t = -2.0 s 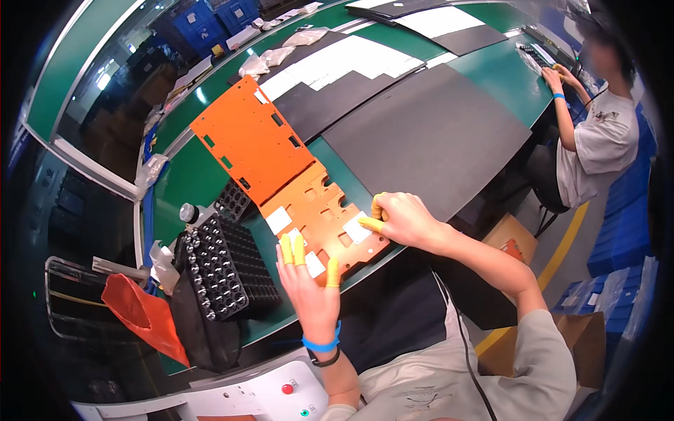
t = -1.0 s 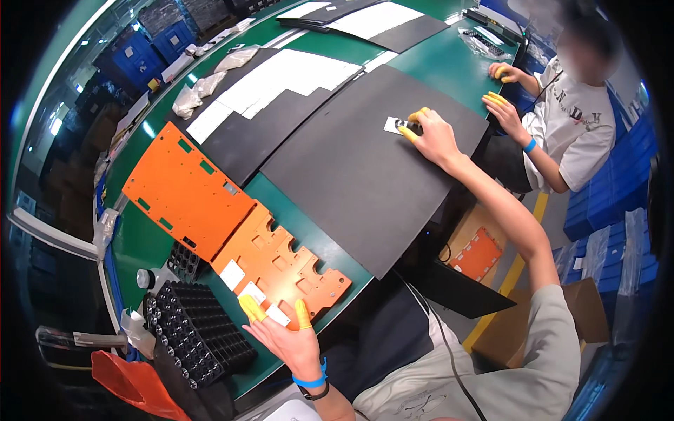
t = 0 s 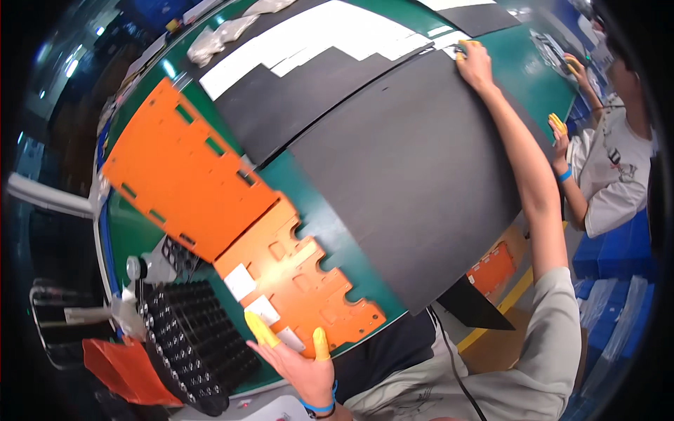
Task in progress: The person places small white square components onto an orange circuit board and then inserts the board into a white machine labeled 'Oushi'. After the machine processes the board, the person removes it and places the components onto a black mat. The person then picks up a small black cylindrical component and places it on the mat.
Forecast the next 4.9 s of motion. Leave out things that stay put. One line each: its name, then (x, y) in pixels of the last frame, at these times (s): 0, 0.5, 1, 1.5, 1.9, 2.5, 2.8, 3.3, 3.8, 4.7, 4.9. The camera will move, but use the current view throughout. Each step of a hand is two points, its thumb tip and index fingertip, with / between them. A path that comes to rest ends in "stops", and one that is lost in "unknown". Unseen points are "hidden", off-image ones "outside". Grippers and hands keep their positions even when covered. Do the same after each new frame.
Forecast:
white square board with black lens: (240, 282) (240, 282) (236, 272) (257, 312) (353, 303) (447, 68) (443, 54) stops
white square board with black lens: (262, 310) (262, 310) (262, 310) (270, 338) (332, 318) (456, 295) (459, 299) (462, 303) (463, 305) (447, 292) (446, 293)
left hand: (320, 331)/(258, 323) (248, 301)/(235, 296) (229, 273)/(226, 277) (245, 313)/(256, 299) (319, 287)/(339, 271) (446, 253)/(441, 237) (450, 257)/(444, 240) (451, 262)/(445, 254) (452, 263)/(444, 256) (435, 250)/(434, 243) (433, 253)/(432, 245)
right hand: (461, 53)/(460, 42) (336, 257)/(317, 260) (313, 315)/(307, 308) (306, 322)/(297, 300) (360, 313)/(360, 284) (448, 71)/(456, 65) (442, 56)/(447, 48) (440, 54)/(447, 47) (439, 54)/(443, 48) (453, 62)/(453, 49) (451, 58)/(447, 44)

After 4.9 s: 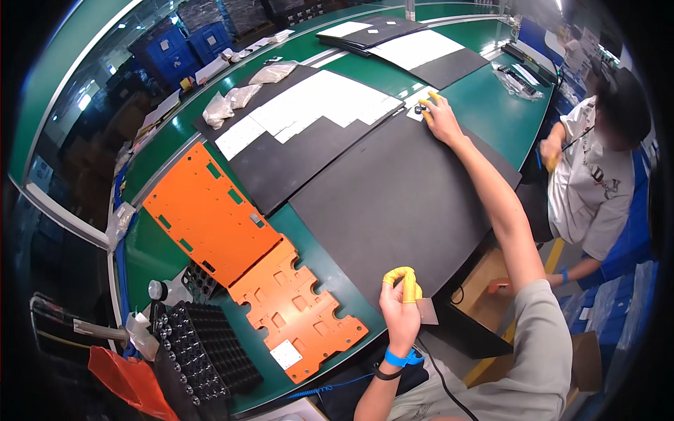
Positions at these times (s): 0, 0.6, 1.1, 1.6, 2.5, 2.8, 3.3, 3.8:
white square board with black lens: (417, 111) (416, 112) (409, 124) (409, 124) hidden hidden hidden hidden
white square board with black lens: (427, 312) (431, 317) (404, 326) (371, 336) (410, 115) (408, 118) stops
left hand: (411, 277)/(410, 271) (416, 281)/(414, 275) (398, 295)/(408, 279) (358, 299)/(365, 274) (276, 371)/(257, 362) (271, 372)/(256, 361) (280, 374)/(274, 368) (285, 359)/(279, 364)
right hand: (424, 113)/(420, 101) (421, 114)/(419, 102) (417, 220)/(413, 207) (384, 339)/(381, 320) (412, 116)/(411, 109) (410, 118)/(411, 110) (407, 116)/(411, 106) (402, 132)/(407, 124)

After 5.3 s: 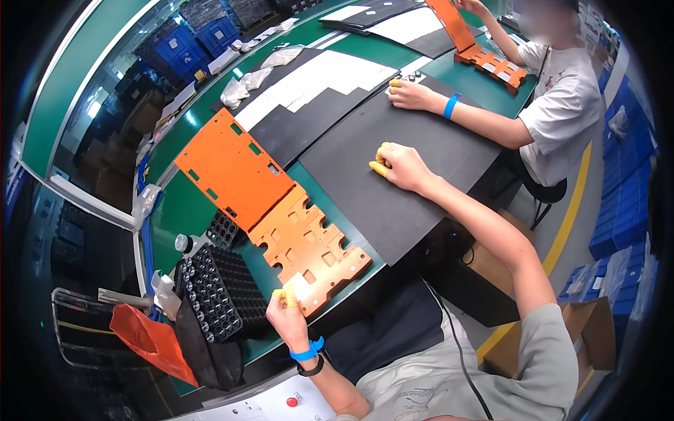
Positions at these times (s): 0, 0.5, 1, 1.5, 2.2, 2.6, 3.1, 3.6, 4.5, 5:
white square board with black lens: (298, 286) (298, 286) (301, 285) (299, 285) (299, 290) (321, 277) (349, 195) (366, 132) (363, 136) (369, 122)
left hand: (290, 286)/(294, 297) (296, 285)/(300, 296) (298, 286)/(302, 294) (297, 287)/(303, 295) (290, 285)/(301, 285) (313, 272)/(327, 268) (359, 245)/(346, 239) (390, 249)/(359, 228) (393, 252)/(368, 231) (394, 249)/(373, 231)
right hand: (375, 164)/(385, 162) (369, 176)/(373, 167) (342, 297)/(314, 257) (342, 298)/(310, 258) (342, 296)/(308, 259) (339, 283)/(325, 260) (364, 199)/(364, 184) (376, 132)/(377, 122) (372, 139)/(374, 128) (379, 123)/(382, 113)

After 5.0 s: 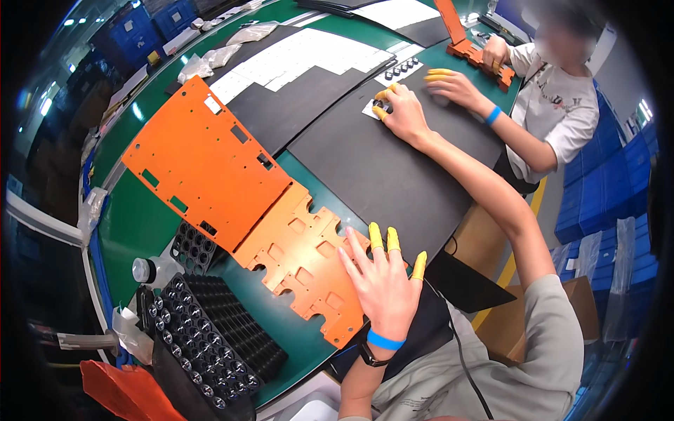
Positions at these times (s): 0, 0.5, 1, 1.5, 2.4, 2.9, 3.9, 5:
white square board with black lens: (375, 107) (375, 83) stops
bunch of flat white square boards: hidden hidden (289, 80) (282, 77) (332, 160) (320, 162) (333, 164) (342, 149)
left hand: (416, 254)/(389, 235) (418, 253)/(390, 237) (421, 257)/(393, 237) (424, 263)/(395, 240) (418, 252)/(390, 237) (406, 248)/(382, 233) stops
right hand: (376, 109)/(380, 99) (377, 84)/(382, 73) (278, 86)/(296, 62) (264, 89)/(290, 68) (346, 190)/(339, 154) (315, 192)/(310, 151) (337, 191)/(328, 146) (336, 141)/(335, 133)

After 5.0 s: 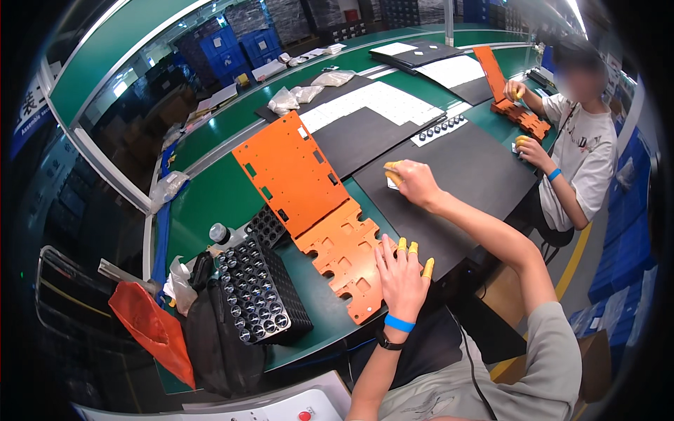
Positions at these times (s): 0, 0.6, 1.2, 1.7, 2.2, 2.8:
bunch of flat white square boards: (393, 182) (396, 185) (388, 168) (388, 167) (372, 188) hidden
left hand: (428, 260)/(411, 246) (427, 261)/(409, 247) (425, 262)/(408, 247) (421, 242)/(391, 219) (387, 181)/(363, 179) (374, 187)/(375, 188)
right hand: (389, 175)/(389, 169) (401, 192)/(393, 178) (388, 178)/(392, 169) (385, 174)/(392, 169) (375, 200)/(372, 189) (379, 204)/(382, 200)

